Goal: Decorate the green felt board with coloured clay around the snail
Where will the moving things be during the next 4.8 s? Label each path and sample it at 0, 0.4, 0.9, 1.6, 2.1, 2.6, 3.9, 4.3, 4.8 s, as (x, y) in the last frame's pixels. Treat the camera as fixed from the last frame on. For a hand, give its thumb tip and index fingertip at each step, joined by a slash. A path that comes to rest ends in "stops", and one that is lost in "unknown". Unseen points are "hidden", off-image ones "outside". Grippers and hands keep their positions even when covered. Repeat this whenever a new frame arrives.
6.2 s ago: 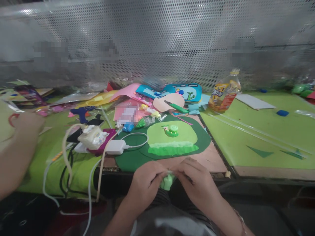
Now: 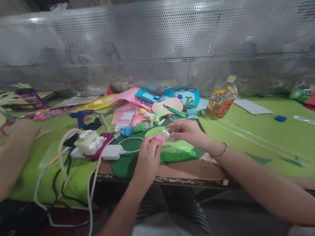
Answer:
pink clay in clear bag: (161, 139) (161, 140) (164, 137) (169, 132) (192, 126) (197, 125) (200, 124) (201, 120) (194, 120)
green felt board with clay snail: (173, 143) (173, 143) (173, 143) (173, 143) (170, 142) (170, 141) (173, 150) (176, 144) (182, 139)
left hand: (157, 147)/(161, 149) (157, 148)/(161, 147) (168, 138)/(167, 142) (170, 131)/(172, 136) (165, 170)/(163, 158) (165, 173)/(163, 159) (166, 171)/(173, 168) (175, 167)/(182, 165) (185, 165)/(190, 152)
right hand: (169, 136)/(165, 130) (167, 141)/(166, 136) (166, 144)/(169, 140) (172, 138)/(173, 134) (192, 120)/(197, 123) (199, 118)/(199, 120) (201, 117)/(203, 117) (204, 112)/(203, 113) (198, 114)/(199, 116)

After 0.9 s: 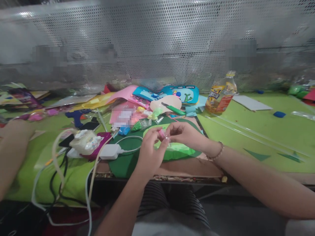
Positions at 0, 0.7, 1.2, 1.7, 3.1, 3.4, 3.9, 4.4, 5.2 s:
pink clay in clear bag: (162, 135) (168, 131) (191, 124) (196, 123) (199, 121) (200, 117) (193, 118) (178, 153) (175, 158)
green felt board with clay snail: (171, 140) (171, 140) (169, 140) (169, 139) (172, 149) (175, 142) (181, 138) (180, 135) (180, 135)
left hand: (166, 137)/(166, 141) (168, 129)/(171, 134) (164, 169)/(162, 157) (164, 171)/(162, 157) (165, 170)/(172, 167) (174, 165)/(181, 163) (184, 163)/(189, 150) (182, 155)/(176, 161) (171, 154)/(169, 168)
right hand: (164, 143)/(168, 138) (170, 136)/(172, 132) (191, 118)/(196, 120) (198, 115)/(198, 117) (200, 114)/(202, 115) (203, 110)/(202, 110) (197, 111)/(198, 114) (174, 150)/(179, 152) (173, 150)/(178, 158)

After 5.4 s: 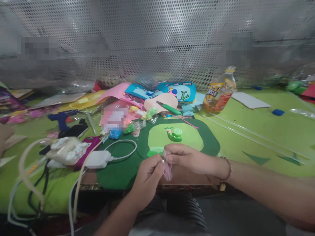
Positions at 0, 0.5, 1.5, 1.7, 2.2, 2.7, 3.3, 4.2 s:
pink clay in clear bag: (167, 170) (161, 165) (162, 167) (162, 166) (164, 171) (158, 175) (162, 184) (162, 185)
left hand: (161, 159)/(159, 173) (171, 173)/(160, 149) (168, 167)/(162, 175) (169, 166)/(163, 173) (169, 171)/(165, 174) (161, 178)/(154, 181) (168, 196)/(164, 174) (165, 195)/(165, 174)
right hand: (167, 157)/(171, 166) (171, 159)/(178, 153) (171, 154)/(171, 159) (171, 151)/(173, 156) (173, 136)/(172, 132) (173, 139)/(171, 135) (166, 151)/(166, 150) (166, 146)/(162, 149)

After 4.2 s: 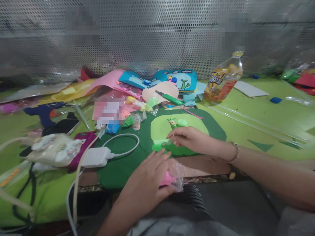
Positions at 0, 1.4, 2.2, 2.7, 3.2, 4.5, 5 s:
left hand: (174, 188)/(172, 167) (172, 186)/(173, 162) (173, 187)/(174, 161) (173, 187)/(174, 161) (173, 186)/(174, 162) (173, 187)/(173, 161) (168, 180)/(168, 159)
right hand: (172, 138)/(167, 141) (182, 155)/(178, 155) (183, 162)/(171, 148) unknown

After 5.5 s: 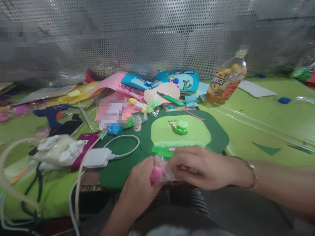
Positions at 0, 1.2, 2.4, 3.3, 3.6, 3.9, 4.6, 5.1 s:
pink clay in clear bag: (159, 172) (165, 170) (176, 180) stops
left hand: (160, 169)/(155, 176) (162, 172)/(161, 175) (178, 186)/(180, 165) (176, 184)/(181, 163) (176, 183)/(181, 162) (177, 183)/(181, 162) (175, 182)/(182, 163) (173, 180)/(181, 163)
right hand: (179, 172)/(169, 173) (193, 125)/(194, 128) (191, 154)/(188, 156) (197, 172)/(191, 154) (200, 173)/(193, 153) (201, 171)/(196, 150) (205, 166)/(198, 148) (194, 185)/(183, 183)

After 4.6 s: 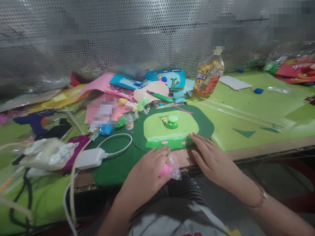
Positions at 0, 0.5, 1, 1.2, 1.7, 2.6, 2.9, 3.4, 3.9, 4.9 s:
pink clay in clear bag: (168, 169) (168, 169) (167, 166) (166, 165) (166, 164) (165, 163) (166, 164) (166, 164) (166, 164) (170, 163)
left hand: (168, 171)/(173, 153) (166, 170)/(172, 154) (166, 170)/(167, 161) (166, 169)/(167, 153) (164, 167)/(164, 141) (165, 165)/(165, 148) (164, 165)/(165, 148) (163, 165)/(166, 152) (164, 166)/(166, 150) (168, 165)/(169, 151)
right hand: (193, 153)/(186, 138) (183, 170)/(173, 169) (177, 169)/(171, 173) (178, 167)/(171, 171) (178, 167)/(171, 169) (178, 167)/(169, 167) (178, 168)/(167, 166) (178, 168)/(169, 167) (179, 168)/(169, 168) (179, 166)/(173, 171)

